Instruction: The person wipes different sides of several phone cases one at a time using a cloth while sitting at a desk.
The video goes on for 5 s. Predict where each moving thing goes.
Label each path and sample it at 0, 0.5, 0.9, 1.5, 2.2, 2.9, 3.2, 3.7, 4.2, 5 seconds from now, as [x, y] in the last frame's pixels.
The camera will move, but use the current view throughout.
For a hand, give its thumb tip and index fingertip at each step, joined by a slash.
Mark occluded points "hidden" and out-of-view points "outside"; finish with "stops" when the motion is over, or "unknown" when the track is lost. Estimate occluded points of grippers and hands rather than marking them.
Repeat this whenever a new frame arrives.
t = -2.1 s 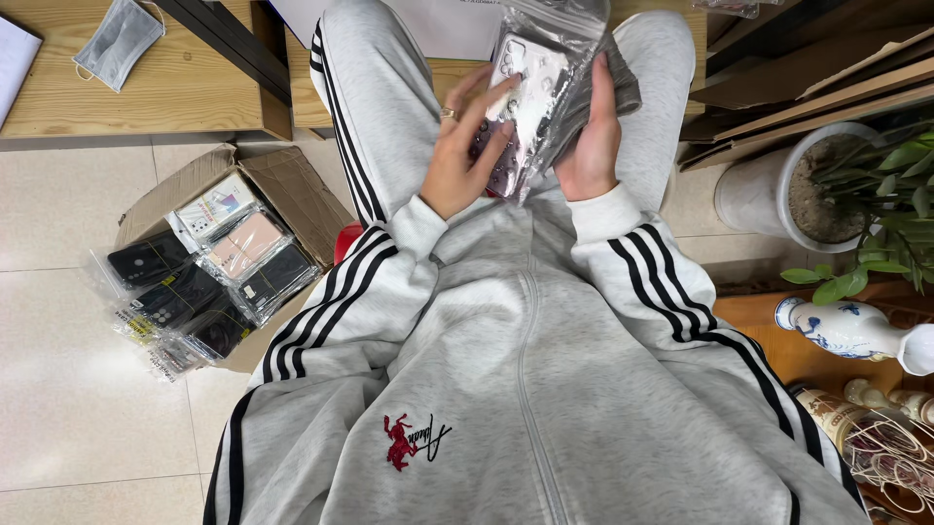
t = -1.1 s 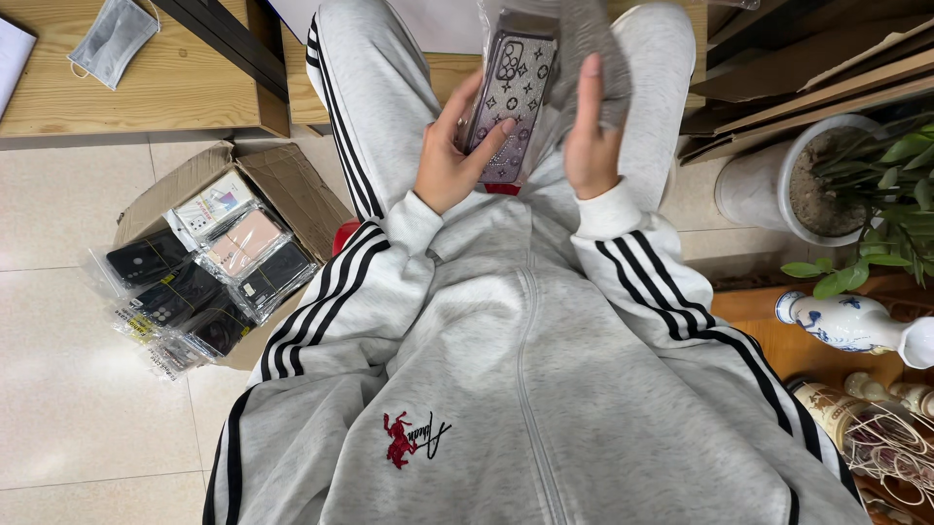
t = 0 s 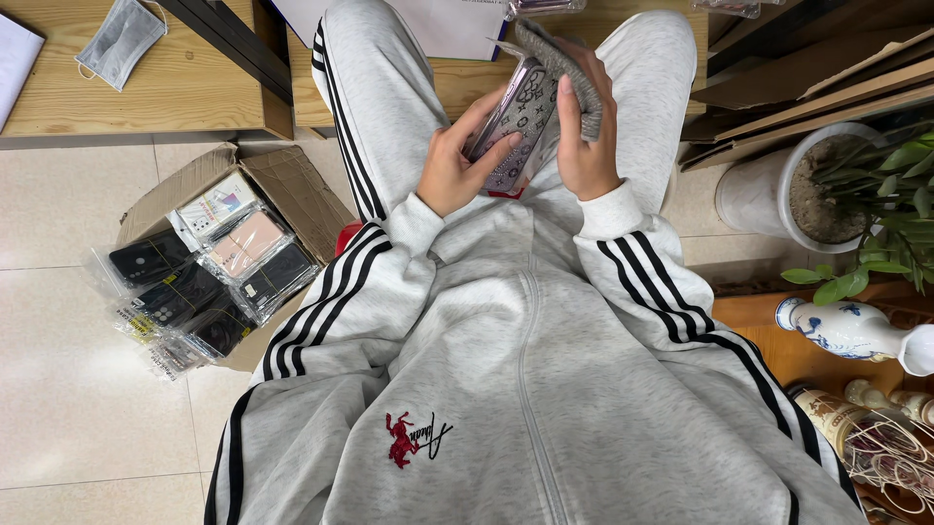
purple patterned phone case in plastic bag: [520, 117] [463, 82] [463, 85] [472, 86] [479, 92] [457, 98] [452, 96] [477, 110] [467, 106] [453, 88]
grey cloth: [566, 73] [569, 81] [566, 87] [578, 85] [572, 93] [537, 100] [575, 85] [556, 86] [516, 114] [492, 151]
left hand: [516, 138]/[510, 88] [452, 88]/[428, 48] [449, 89]/[419, 50] [459, 96]/[431, 52] [469, 96]/[439, 48] [495, 161]/[435, 77] [393, 86]/[482, 72] [452, 98]/[507, 113] [441, 93]/[492, 122] [411, 83]/[481, 78]
right hand: [568, 77]/[546, 46] [609, 64]/[600, 46] [599, 61]/[570, 40] [610, 65]/[588, 38] [588, 70]/[566, 47] [575, 81]/[556, 57] [636, 66]/[619, 34] [580, 101]/[582, 71] [530, 124]/[523, 99] [501, 144]/[478, 163]

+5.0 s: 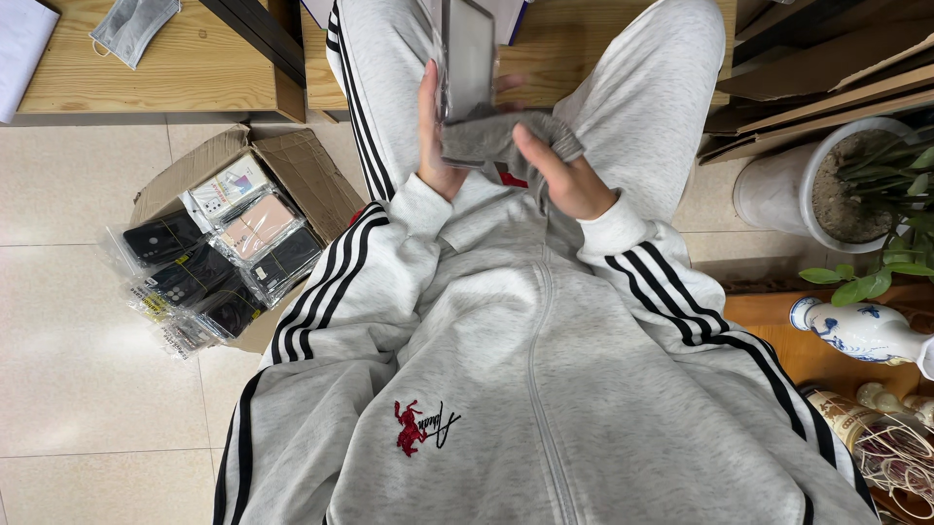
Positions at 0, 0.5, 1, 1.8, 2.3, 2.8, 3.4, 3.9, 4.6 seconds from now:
purple patterned phone case in plastic bag: [470, 73] [493, 83] [522, 92] [523, 102] [521, 103] [518, 99] [536, 98] [504, 82] [473, 26]
grey cloth: [508, 139] [574, 91] [616, 81] [608, 84] [608, 84] [619, 80] [603, 93] [574, 102] [564, 124]
left hand: [427, 67]/[500, 63] [478, 82]/[449, 43] [515, 99]/[507, 75] [497, 95]/[506, 86] [495, 95]/[505, 97] [490, 86]/[497, 75] [522, 108]/[526, 73] [475, 76]/[471, 41] [437, 61]/[426, 34]
right hand: [518, 132]/[493, 151] [593, 67]/[586, 57] [568, 84]/[576, 55] [546, 98]/[563, 68] [546, 100]/[561, 65] [579, 70]/[596, 39] [583, 68]/[571, 56] [553, 91]/[538, 66] [533, 98]/[529, 103]

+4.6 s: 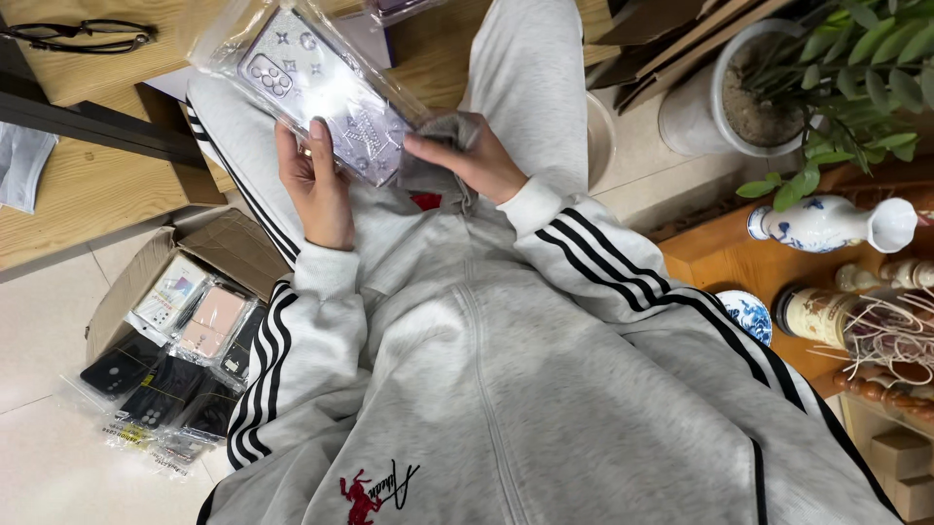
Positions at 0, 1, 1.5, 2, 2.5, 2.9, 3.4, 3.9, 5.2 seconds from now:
purple patterned phone case in plastic bag: [321, 90] [526, 3] outside outside outside outside outside hidden hidden
grey cloth: [442, 153] [582, 44] [625, 10] [626, 6] [539, 5] [458, 4] [480, 21] [460, 180] [463, 181]
clear SM A71 phone case in plastic bag: [400, 4] [400, 4] [400, 4] [400, 4] [400, 4] outside outside [323, 141] [334, 147]
left hand: [313, 124]/[297, 102] [346, 133]/[370, 128] [350, 136]/[373, 129] [352, 135]/[376, 129] [351, 138]/[374, 129] [352, 133]/[376, 129] [350, 135]/[374, 129] [363, 139]/[376, 119] [365, 139]/[381, 122]

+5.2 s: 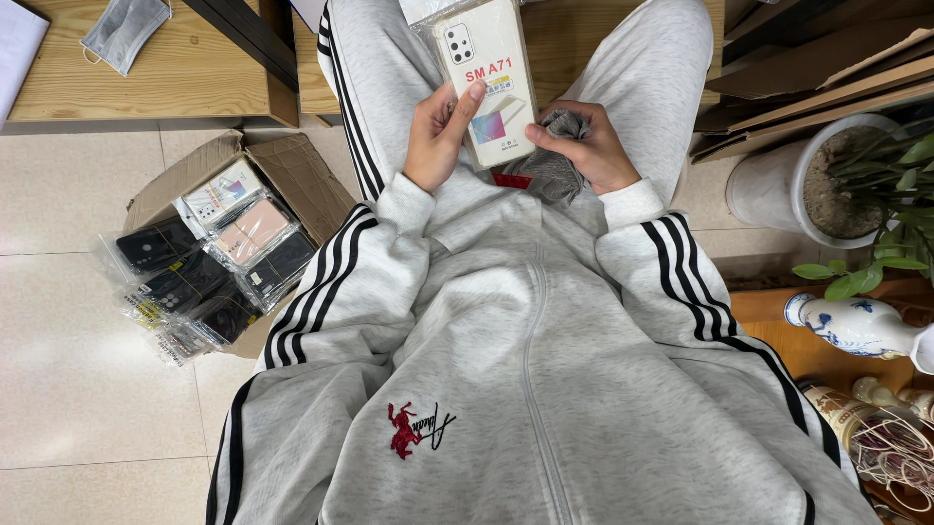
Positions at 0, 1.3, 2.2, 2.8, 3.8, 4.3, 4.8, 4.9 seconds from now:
grey cloth: [558, 157] [588, 97] [498, 96] [488, 122] [503, 148] [575, 64] [487, 56] [477, 57]
clear SM A71 phone case in plastic bag: [487, 82] [478, 81] [480, 90] [456, 69] [457, 78] [477, 87] [481, 106] [479, 113]
left hand: [479, 88]/[496, 75] [460, 78]/[471, 61] [447, 83]/[456, 65] [413, 84]/[415, 65] [413, 88]/[414, 66] [426, 74]/[486, 63] [462, 81]/[494, 66] [463, 81]/[490, 61]
right hand: [527, 129]/[537, 131] [609, 65]/[601, 56] [518, 127]/[485, 79] [507, 156]/[463, 130] [513, 166]/[483, 161] [591, 61]/[600, 53] [495, 76]/[473, 20] [504, 96]/[463, 27]

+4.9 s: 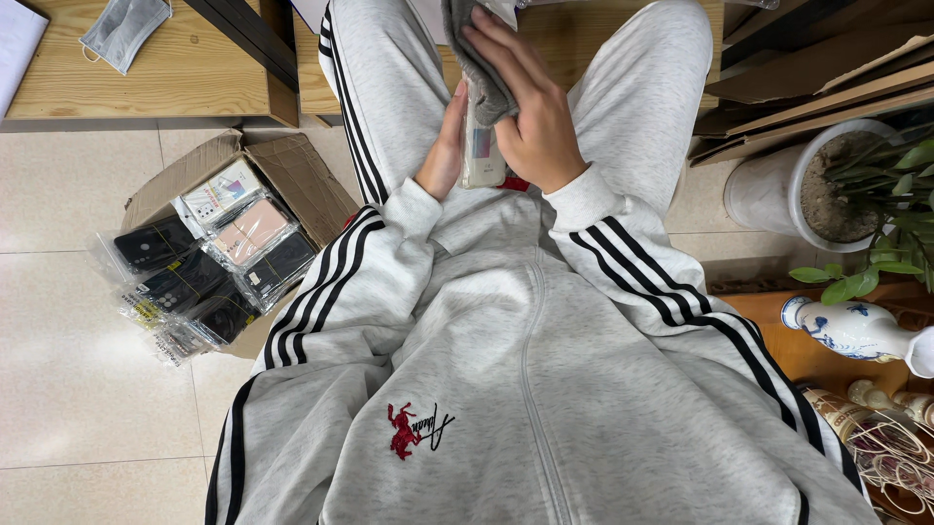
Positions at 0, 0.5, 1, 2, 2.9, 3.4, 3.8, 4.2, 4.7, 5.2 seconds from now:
grey cloth: [479, 61] [466, 102] [470, 146] [489, 160] [502, 49] [542, 60] [524, 88] [517, 108] [514, 133] [490, 127]
clear SM A71 phone case in plastic bag: [480, 117] [474, 49] [464, 76] [464, 83] [495, 113] [474, 87] [460, 81] [452, 79] [442, 74] [447, 67]
left hand: [464, 85]/[491, 65] [454, 95]/[480, 90] [433, 74]/[489, 83] [429, 70]/[487, 69] [490, 99]/[503, 95] [453, 76]/[464, 48] [438, 71]/[449, 47] [432, 71]/[439, 43] [419, 67]/[425, 40] [419, 71]/[414, 62]
right hand: [504, 100]/[465, 32] [487, 137]/[445, 103] [495, 180]/[447, 161] [496, 181]/[471, 172] [520, 67]/[490, 20] [539, 57]/[542, 41] [519, 88]/[509, 82] [516, 113]/[502, 122] [514, 134]/[510, 147] [519, 163]/[481, 104]

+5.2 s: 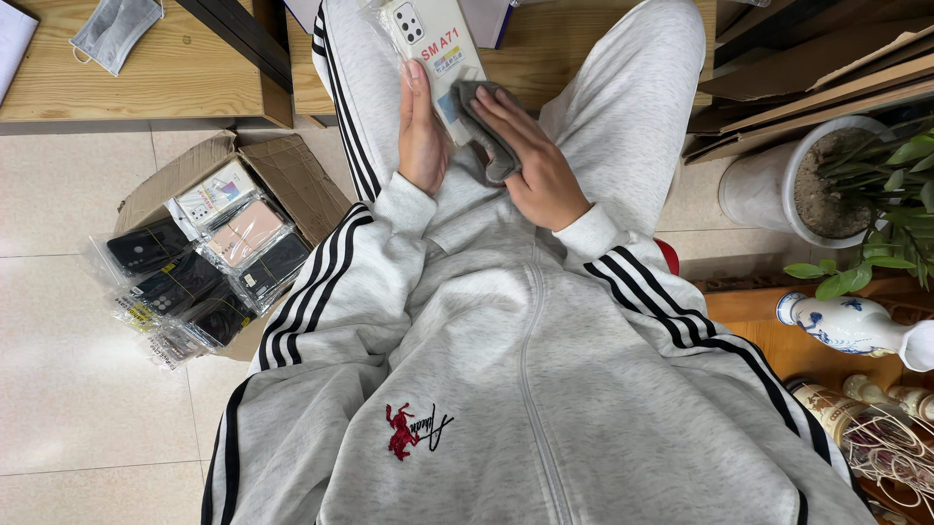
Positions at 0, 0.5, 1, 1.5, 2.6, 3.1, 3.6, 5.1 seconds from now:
grey cloth: [485, 125] [480, 137] [480, 146] [545, 70] [478, 138] [491, 153] [590, 82] [548, 132]
clear SM A71 phone case in plastic bag: [441, 66] [433, 60] [432, 61] [470, 80] [464, 71] [465, 77] [506, 106] [477, 104]
left hand: [412, 70]/[408, 61] [401, 71]/[398, 62] [399, 70]/[398, 58] [435, 74]/[469, 58] [426, 70]/[470, 60] [422, 75]/[483, 59] [477, 87]/[484, 87] [446, 75]/[438, 75]
right hand: [514, 162]/[475, 103] [511, 178]/[457, 128] [484, 169]/[455, 138] [566, 77]/[568, 63] [505, 171]/[454, 127] [496, 151]/[468, 141] [599, 70]/[604, 50] [547, 123]/[555, 147]

